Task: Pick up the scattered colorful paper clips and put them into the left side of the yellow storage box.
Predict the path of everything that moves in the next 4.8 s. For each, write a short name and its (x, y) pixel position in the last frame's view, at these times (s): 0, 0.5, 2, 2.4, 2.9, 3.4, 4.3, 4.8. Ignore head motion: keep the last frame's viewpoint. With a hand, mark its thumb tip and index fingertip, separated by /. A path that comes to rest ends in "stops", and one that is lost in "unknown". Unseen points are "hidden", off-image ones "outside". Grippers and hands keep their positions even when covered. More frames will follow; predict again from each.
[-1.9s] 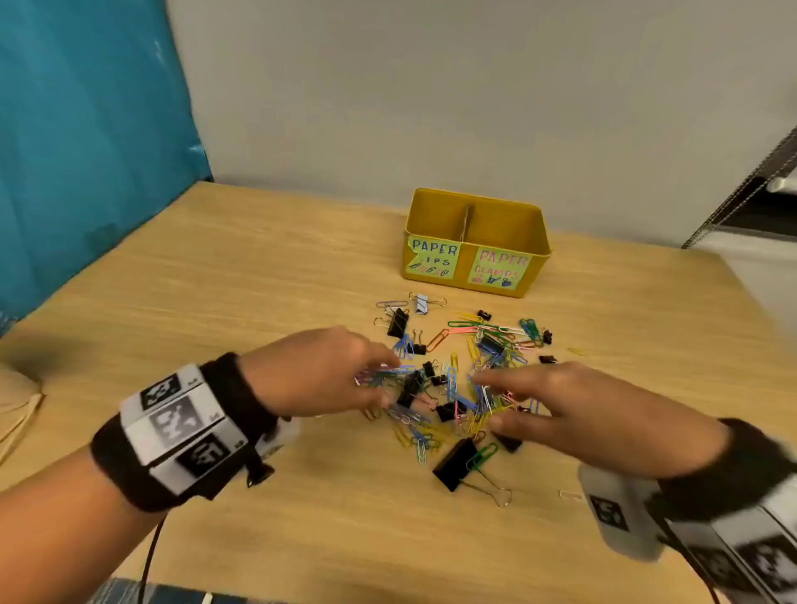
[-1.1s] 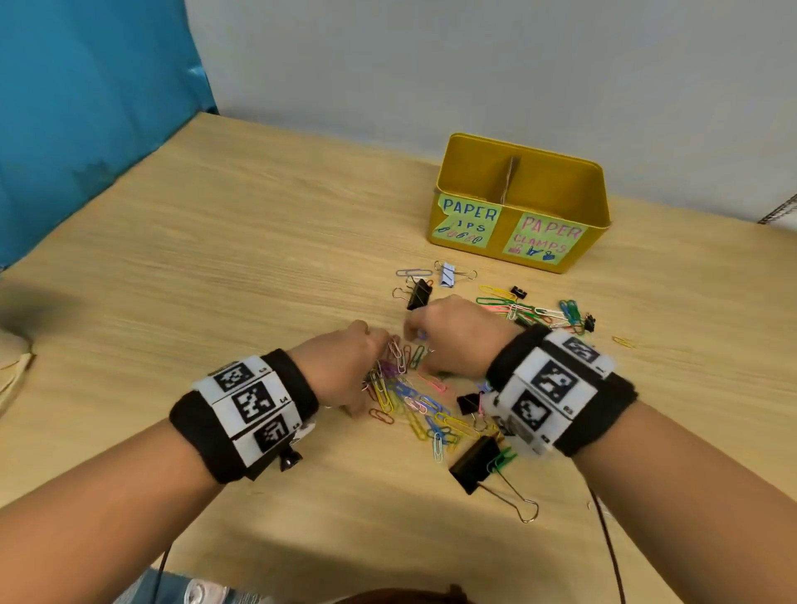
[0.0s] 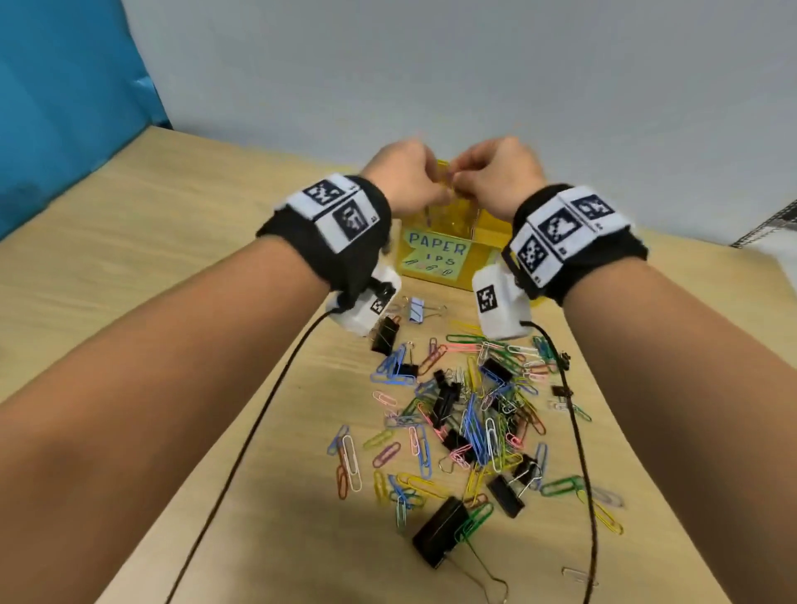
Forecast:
medium black binder clip: (386, 335) (351, 367) (304, 343) stops
black binder clip: hidden hidden (431, 404) (408, 315) (395, 288) stops
small black binder clip: (408, 370) (408, 370) (408, 370) (408, 370) (377, 353) (365, 350) (337, 343) (337, 343)
bunch of colorful paper clips: hidden hidden hidden hidden hidden hidden (416, 440) (397, 423)
left hand: (451, 193)/(439, 183) (339, 351)/(363, 353) (362, 499)/(386, 407) (395, 489)/(407, 392) (404, 463)/(406, 372) (444, 419)/(440, 321) (382, 479)/(403, 392) (378, 427)/(384, 416)
right hand: (454, 178)/(440, 182) (437, 315)/(416, 300) (413, 436)/(420, 404) (448, 333)/(430, 316) (448, 348)/(413, 326) (461, 383)/(461, 363) (462, 369)/(449, 343) (413, 432)/(401, 406)

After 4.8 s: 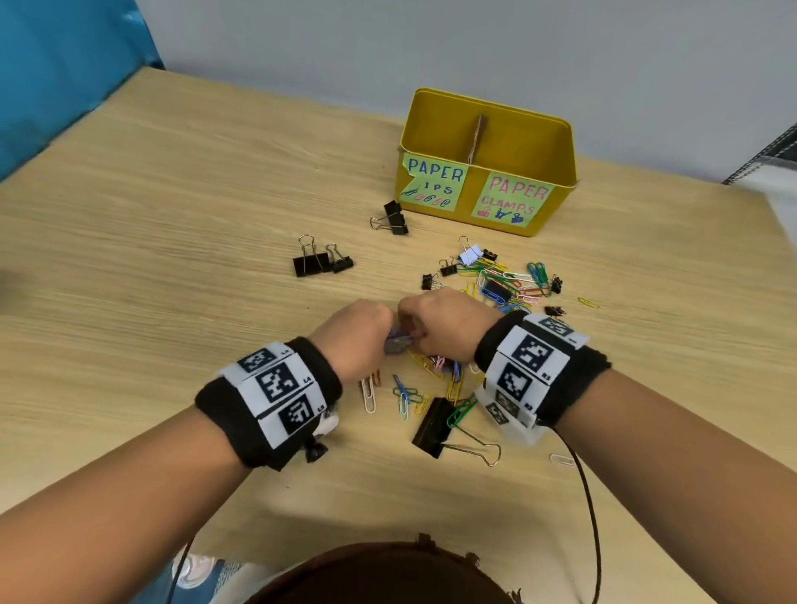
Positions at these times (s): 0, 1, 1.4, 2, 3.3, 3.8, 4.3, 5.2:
black binder clip: hidden (440, 308) (440, 308) (440, 308) (440, 308) (440, 308) (435, 296) (425, 275)
bunch of colorful paper clips: (400, 338) (450, 130) hidden hidden hidden hidden hidden hidden
left hand: (382, 340)/(387, 333) (427, 152)/(431, 136) (431, 132)/(425, 107) (410, 282)/(431, 281) (418, 335)/(434, 305) (456, 281)/(467, 239) (442, 317)/(444, 290) (405, 262)/(424, 244)
right hand: (415, 345)/(403, 324) (458, 128)/(464, 115) (467, 113)/(450, 114) (482, 283)/(464, 290) (490, 264)/(472, 263) (511, 261)/(491, 241) (528, 283)/(476, 264) (496, 290)/(475, 293)

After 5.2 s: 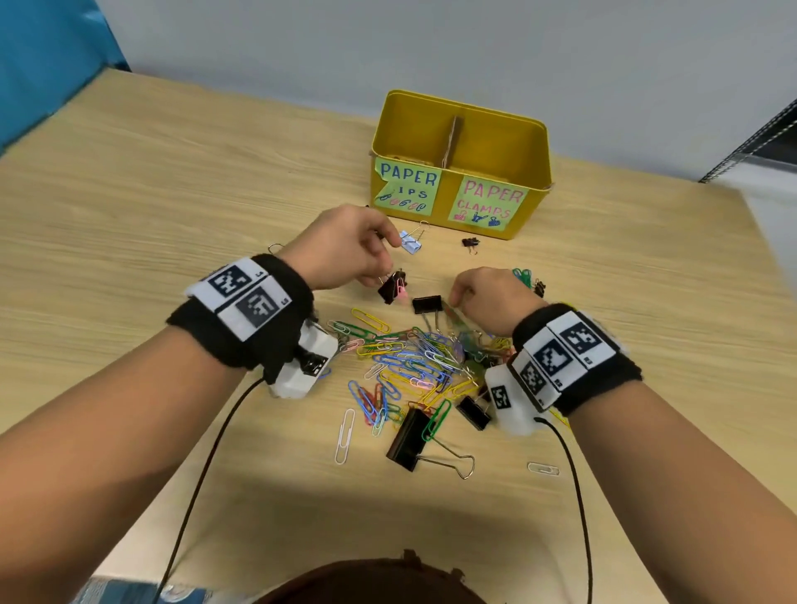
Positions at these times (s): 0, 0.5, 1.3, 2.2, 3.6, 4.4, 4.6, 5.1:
black binder clip: (392, 288) (371, 291) (379, 278) (373, 259) (345, 234) (319, 222) stops
black binder clip: (427, 304) (427, 304) (427, 304) (427, 304) (427, 304) (426, 320) (434, 271) (416, 259)
pink paper clip: (400, 289) (387, 276) (407, 263) (415, 274) (420, 281) hidden hidden hidden
bunch of colorful paper clips: hidden hidden hidden hidden hidden (408, 357) (408, 357) (392, 354)
left hand: (378, 270)/(396, 252) (364, 271)/(380, 253) (362, 250)/(383, 236) (355, 227)/(377, 215) (347, 245)/(358, 224) (402, 293)/(427, 278) (379, 308)/(403, 309) (348, 408)/(372, 327)
right hand: (473, 296)/(453, 299) (396, 279)/(389, 280) (412, 254)/(413, 251) (425, 281)/(409, 270) (442, 275)/(420, 265) (430, 316)/(431, 309) (444, 263)/(447, 265) (409, 387)/(398, 325)

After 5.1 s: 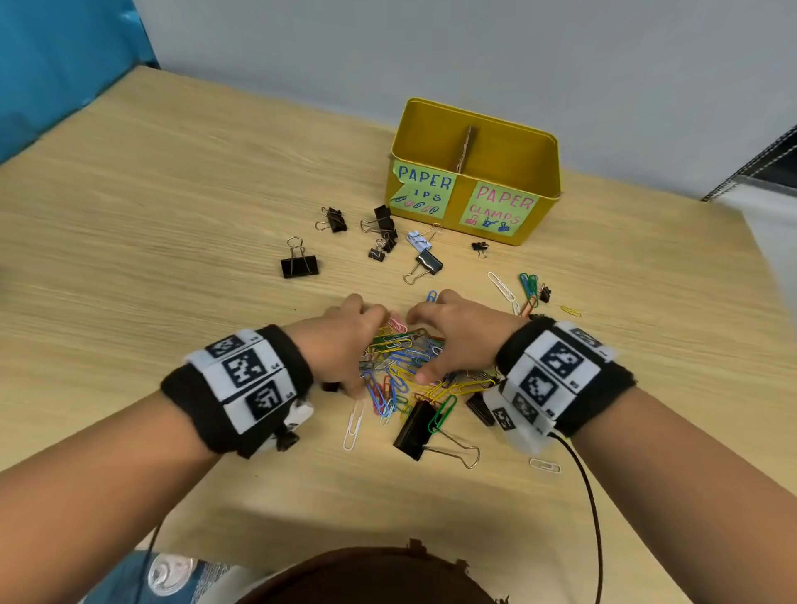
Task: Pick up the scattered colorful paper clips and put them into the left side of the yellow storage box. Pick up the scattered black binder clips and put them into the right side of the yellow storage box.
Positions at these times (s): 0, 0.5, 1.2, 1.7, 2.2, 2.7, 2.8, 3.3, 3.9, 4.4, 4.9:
black binder clip: (331, 385) (331, 385) (331, 385) (331, 385) (331, 385) (385, 312) (383, 308) (399, 307) (380, 259) stops
bunch of colorful paper clips: (401, 349) (414, 318) (428, 273) (452, 121) hidden hidden hidden hidden hidden hidden hidden
bunch of colorful paper clips: hidden hidden (398, 367) (398, 367) (398, 367) (398, 367) (398, 367) (398, 367) (398, 367) (393, 372) (383, 353)
left hand: (358, 397)/(383, 322) (388, 327)/(394, 322) (403, 276)/(411, 267) (446, 136)/(456, 122) (402, 145)/(408, 125) (382, 323)/(384, 304) (382, 323)/(381, 302) (391, 288)/(390, 283) (338, 340)/(354, 311) (362, 437)/(339, 404) (375, 400)/(357, 362)
right hand: (418, 380)/(408, 321) (432, 319)/(424, 310) (430, 271)/(425, 263) (452, 84)/(446, 78) (455, 143)/(453, 118) (426, 290)/(402, 296) (411, 301)/(393, 296) (402, 303)/(407, 312) (424, 272)/(405, 271) (432, 373)/(428, 372) (402, 383)/(387, 392)

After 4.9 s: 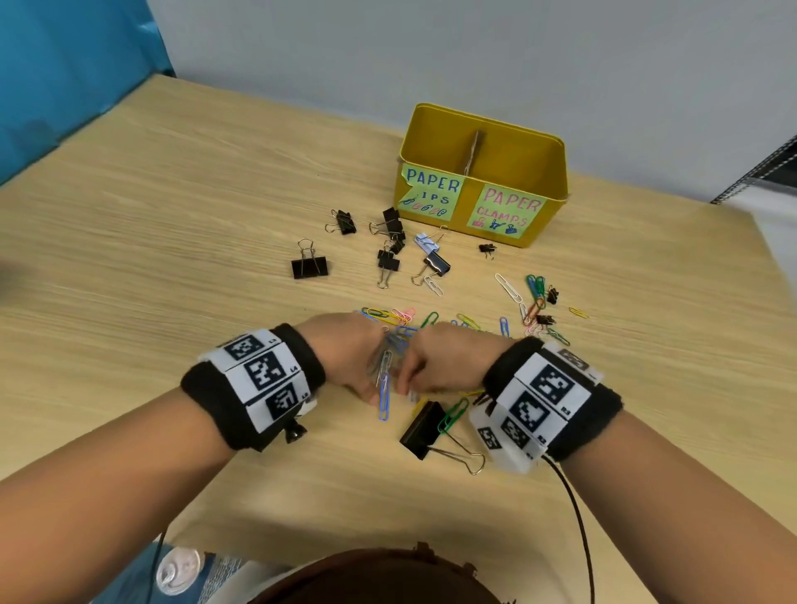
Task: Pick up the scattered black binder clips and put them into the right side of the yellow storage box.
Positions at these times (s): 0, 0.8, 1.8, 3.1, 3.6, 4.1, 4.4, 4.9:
large black binder clip: (423, 430) (423, 430) (423, 430) (390, 467) stops
medium black binder clip: (489, 411) (489, 411) (489, 411) (489, 411) (489, 411) (489, 442) (484, 453) (473, 480)
bunch of colorful paper clips: (391, 352) (419, 323) hidden hidden hidden hidden hidden hidden
left hand: (383, 399)/(366, 361) (388, 333)/(399, 327) (432, 183)/(436, 176) (407, 442)/(412, 427) (424, 368)/(430, 373) (486, 369)/(499, 342) (486, 352)/(484, 322) (502, 315)/(499, 317)
right hand: (410, 382)/(395, 391) (431, 338)/(422, 323) (466, 167)/(448, 154) (464, 369)/(457, 354) (489, 356)/(487, 354) (498, 399)/(515, 387) (492, 402)/(501, 395) (541, 401)/(550, 398)

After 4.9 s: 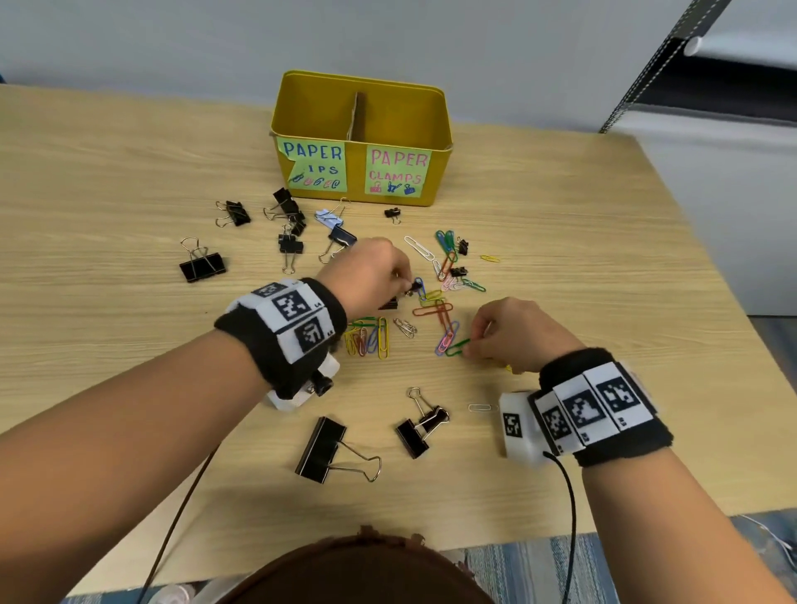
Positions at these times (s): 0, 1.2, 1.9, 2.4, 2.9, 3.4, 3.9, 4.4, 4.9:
small black binder clip: hidden hidden (391, 261) (386, 253) (382, 246) stops
bunch of colorful paper clips: hidden (372, 335) (372, 335) (372, 335) (372, 335) (393, 335) (366, 339) (375, 340) (373, 325)
left hand: (410, 276)/(409, 278) (362, 286)/(363, 290) (360, 314)/(381, 313) (365, 266)/(396, 238) (381, 275)/(401, 288) (378, 301)/(420, 299) (295, 329)/(323, 310) (331, 358)/(334, 354) (357, 353)/(362, 311)
right hand: (464, 350)/(472, 345) (381, 303)/(387, 268) (411, 242)/(395, 244) (444, 289)/(417, 283) (438, 281)/(417, 278) (468, 302)/(451, 286) (432, 349)/(427, 326) (438, 362)/(427, 367) (386, 351)/(382, 298)

